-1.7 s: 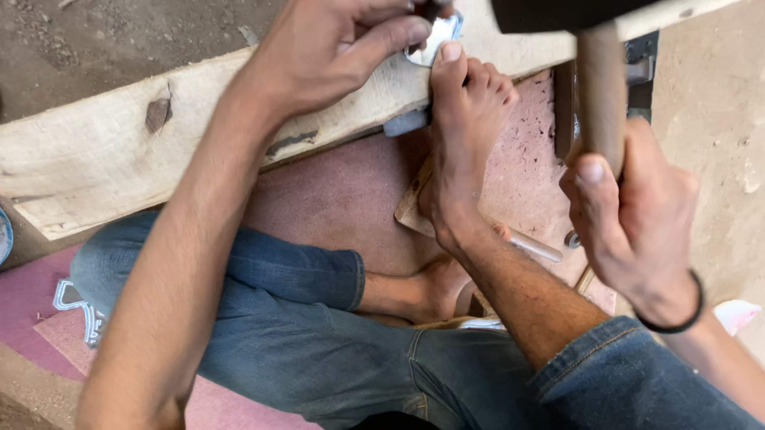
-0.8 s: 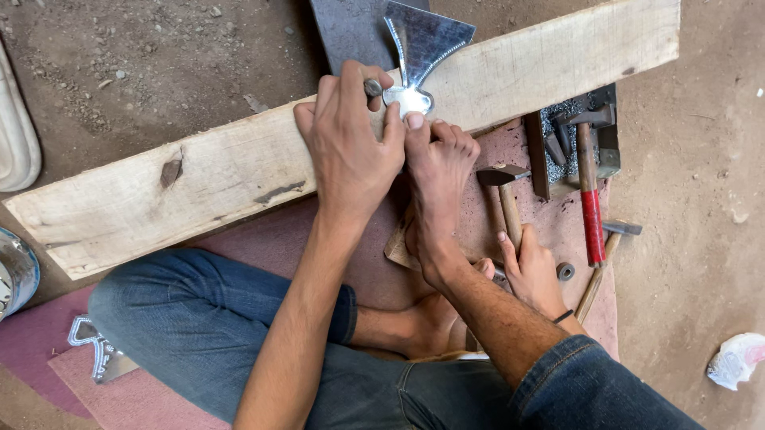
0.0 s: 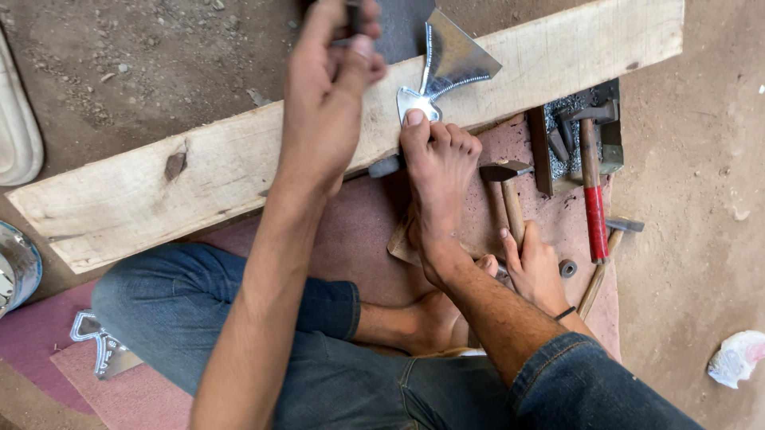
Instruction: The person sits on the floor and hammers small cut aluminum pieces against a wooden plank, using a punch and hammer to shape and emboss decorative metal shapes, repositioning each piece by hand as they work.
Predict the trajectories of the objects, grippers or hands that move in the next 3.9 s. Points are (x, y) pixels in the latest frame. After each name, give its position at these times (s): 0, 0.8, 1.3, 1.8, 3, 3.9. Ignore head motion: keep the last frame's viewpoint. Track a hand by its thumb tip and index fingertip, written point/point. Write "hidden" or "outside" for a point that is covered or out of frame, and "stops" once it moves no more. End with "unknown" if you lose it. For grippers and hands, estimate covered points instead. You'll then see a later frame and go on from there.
large wooden-handled hammer: (513, 208) (507, 129) (507, 111) (566, 100) (527, 123) (510, 121)
steel punch: (354, 17) (423, 66) (425, 70) (423, 72) (424, 80) (420, 85)
left hand: (370, 43)/(372, 22) (408, 78)/(428, 45) (403, 77)/(425, 49) (403, 84)/(422, 54) (405, 94)/(421, 64) (407, 99)/(420, 70)
right hand: (428, 152)/(429, 139) (517, 201)/(516, 201) (513, 179)/(514, 185) (533, 171)/(529, 173) (532, 172)/(534, 183) (518, 186)/(528, 187)

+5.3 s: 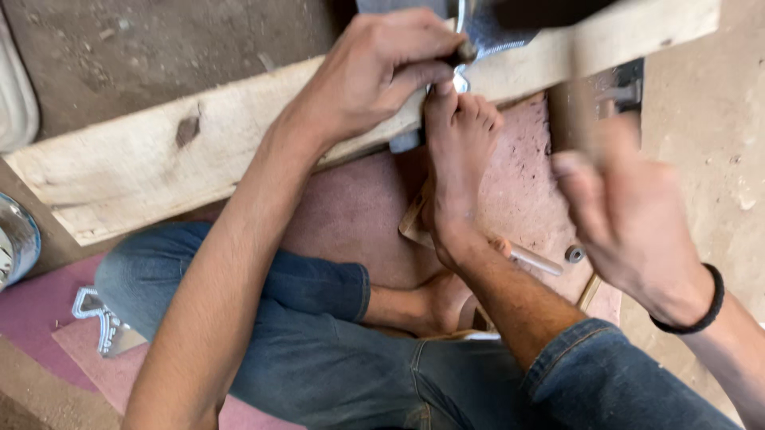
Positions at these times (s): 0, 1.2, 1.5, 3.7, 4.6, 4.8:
large wooden-handled hammer: (575, 102) (741, 153) (649, 101) (642, 115) (558, 190) (540, 184)
steel punch: (463, 53) (462, 57) (464, 59) hidden outside outside
left hand: (440, 71)/(460, 37) (440, 74)/(465, 42) (438, 76)/(458, 54) unknown
right hand: (591, 157)/(581, 173) (671, 180)/(625, 181) (618, 181)/(593, 188) (592, 175)/(575, 189) (480, 145)/(486, 133) (526, 198)/(529, 203)

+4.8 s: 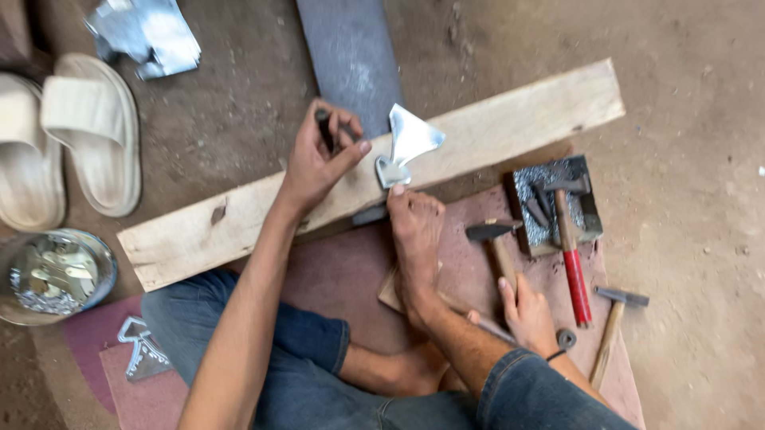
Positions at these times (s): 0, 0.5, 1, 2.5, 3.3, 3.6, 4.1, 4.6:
large wooden-handled hammer: (503, 262) (491, 264) (494, 261) (513, 251) (504, 249) (483, 274) stops
steel punch: (324, 124) (349, 140) (342, 143) (381, 142) (352, 123) (351, 131) hidden hidden
spade-tipped aluminum cutout: (408, 142) (410, 151) (392, 143) (384, 150) (384, 150) (392, 150) (397, 147) hidden
left hand: (375, 132)/(343, 122) (386, 148)/(367, 137) (372, 147)/(363, 124) (386, 144)/(398, 123) (355, 123)/(363, 105) (375, 143)/(356, 120) (365, 143)/(346, 116) (318, 115)/(317, 122)
right hand: (491, 273)/(498, 279) (484, 279)/(493, 281) (480, 286)/(502, 279) (505, 276)/(502, 283) (501, 267)/(494, 284) (475, 224)/(487, 224) (388, 138)/(409, 138) (375, 99)/(371, 91)

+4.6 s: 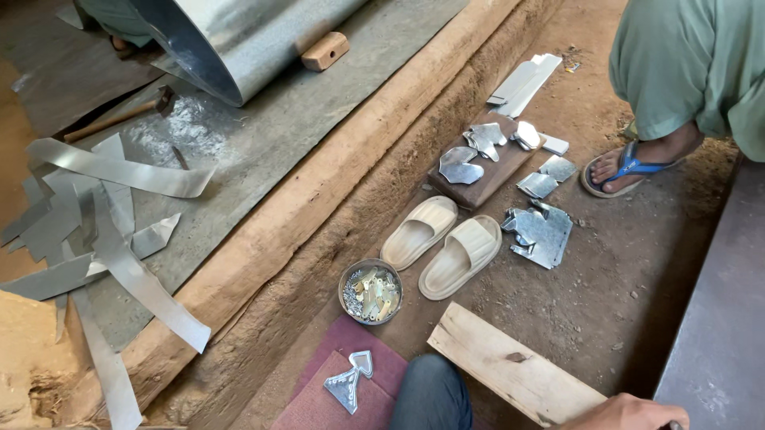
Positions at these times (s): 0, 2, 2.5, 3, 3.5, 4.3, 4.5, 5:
left hand: outside (732, 422)/outside outside outside outside outside outside outside
right hand: outside (675, 422)/(710, 413) outside outside outside outside outside outside

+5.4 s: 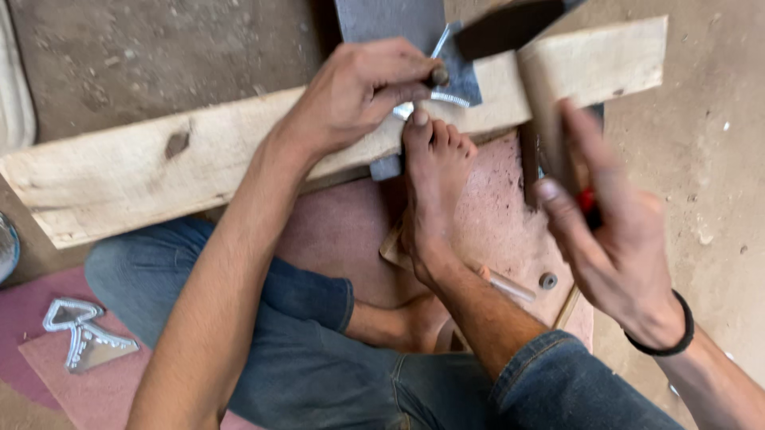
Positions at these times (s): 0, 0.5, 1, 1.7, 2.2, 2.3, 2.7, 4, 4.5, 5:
large wooden-handled hammer: (546, 113) (517, 118) (539, 129) (528, 130) (536, 134) (537, 137) (575, 137) (559, 132) (520, 125) (564, 140)
left hand: (419, 91)/(435, 64) (420, 94)/(429, 70) (421, 93)/(437, 68) (421, 91)/(440, 66) (418, 96)/(438, 70) (412, 97)/(432, 70) (416, 93)/(436, 71) (411, 101)/(426, 79) (414, 102)/(423, 83) (409, 103)/(418, 97)
right hand: (541, 186)/(572, 113) (537, 194)/(559, 121) (538, 192)/(562, 126) (540, 201)/(561, 127) (537, 204)/(573, 125) (537, 207)/(571, 128) (566, 205)/(621, 129) (566, 193)/(604, 121) (537, 202)/(553, 130) (569, 193)/(611, 129)

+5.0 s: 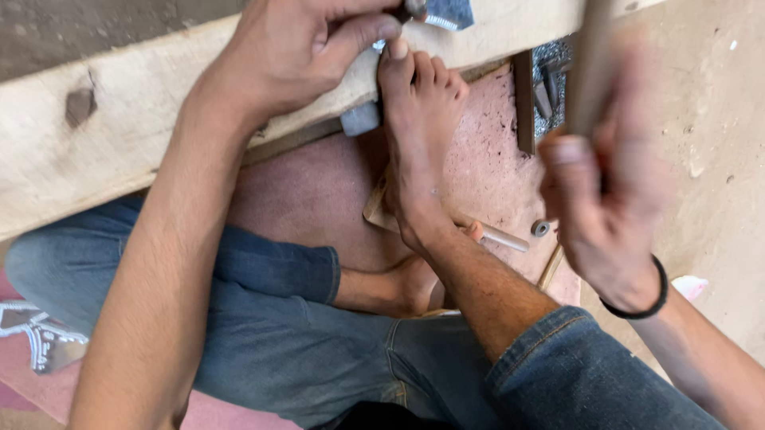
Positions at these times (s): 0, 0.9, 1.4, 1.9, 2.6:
large wooden-handled hammer: (591, 66) (502, 159) (494, 161) (497, 162) (503, 157)
steel punch: (412, 7) outside outside outside outside
spade-tipped aluminum cutout: (440, 12) outside outside outside outside
left hand: (381, 29)/(392, 20) outside outside outside outside
right hand: (576, 136)/(636, 50) (501, 196)/(515, 152) (499, 201)/(511, 162) (500, 200)/(512, 159) (508, 206)/(518, 157)

